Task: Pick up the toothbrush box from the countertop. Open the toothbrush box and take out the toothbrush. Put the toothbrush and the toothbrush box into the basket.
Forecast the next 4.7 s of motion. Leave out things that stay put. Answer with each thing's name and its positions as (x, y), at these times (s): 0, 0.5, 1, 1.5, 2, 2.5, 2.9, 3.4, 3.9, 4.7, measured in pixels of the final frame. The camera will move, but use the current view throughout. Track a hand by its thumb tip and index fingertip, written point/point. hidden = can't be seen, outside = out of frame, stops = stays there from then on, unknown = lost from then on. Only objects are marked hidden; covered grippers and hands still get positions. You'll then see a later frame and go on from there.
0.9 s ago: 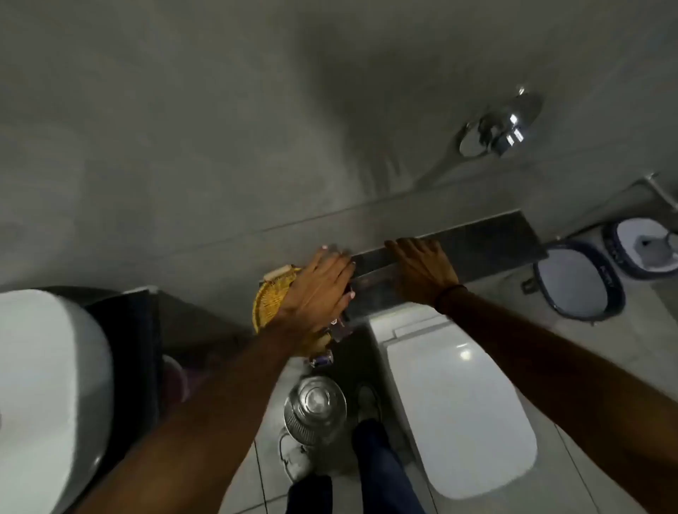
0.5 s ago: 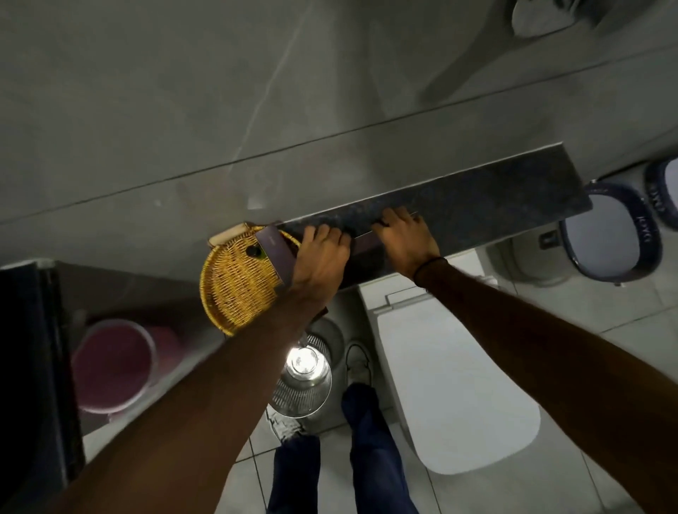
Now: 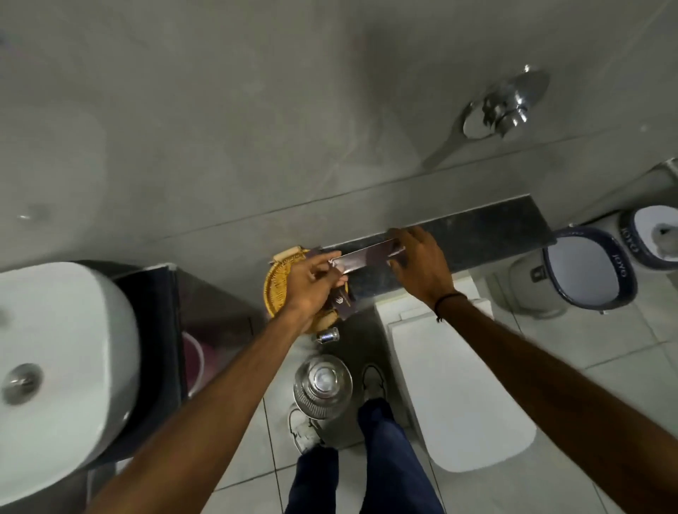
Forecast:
long brown toothbrush box: (366, 256) (287, 245) (230, 252) (243, 209) (268, 171) (272, 151) (295, 251) (321, 281) (316, 269) (316, 269)
white toothbrush: hidden hidden hidden hidden hidden (224, 257) (213, 269) (230, 298) (258, 322) (304, 283)
small blue and red toothpaste tube: hidden hidden hidden hidden hidden (215, 279) (193, 303) (205, 329) (231, 331) (281, 300)
left hand: (342, 271)/(340, 255) (235, 301)/(242, 279) (195, 296)/(223, 287) (184, 276)/(213, 273) (169, 259)/(197, 260) (195, 270)/(217, 278) (169, 293)/(179, 311) (177, 312)/(190, 331) (201, 298)/(212, 322) (282, 295)/(280, 293)
right hand: (391, 264)/(392, 238) (273, 251)/(279, 252) (178, 299)/(200, 282) (158, 270)/(191, 248) (196, 213)/(224, 203) (191, 192)/(223, 176) (272, 284)/(286, 255) (296, 374)/(305, 352) (263, 332)/(268, 324) (315, 293)/(318, 295)

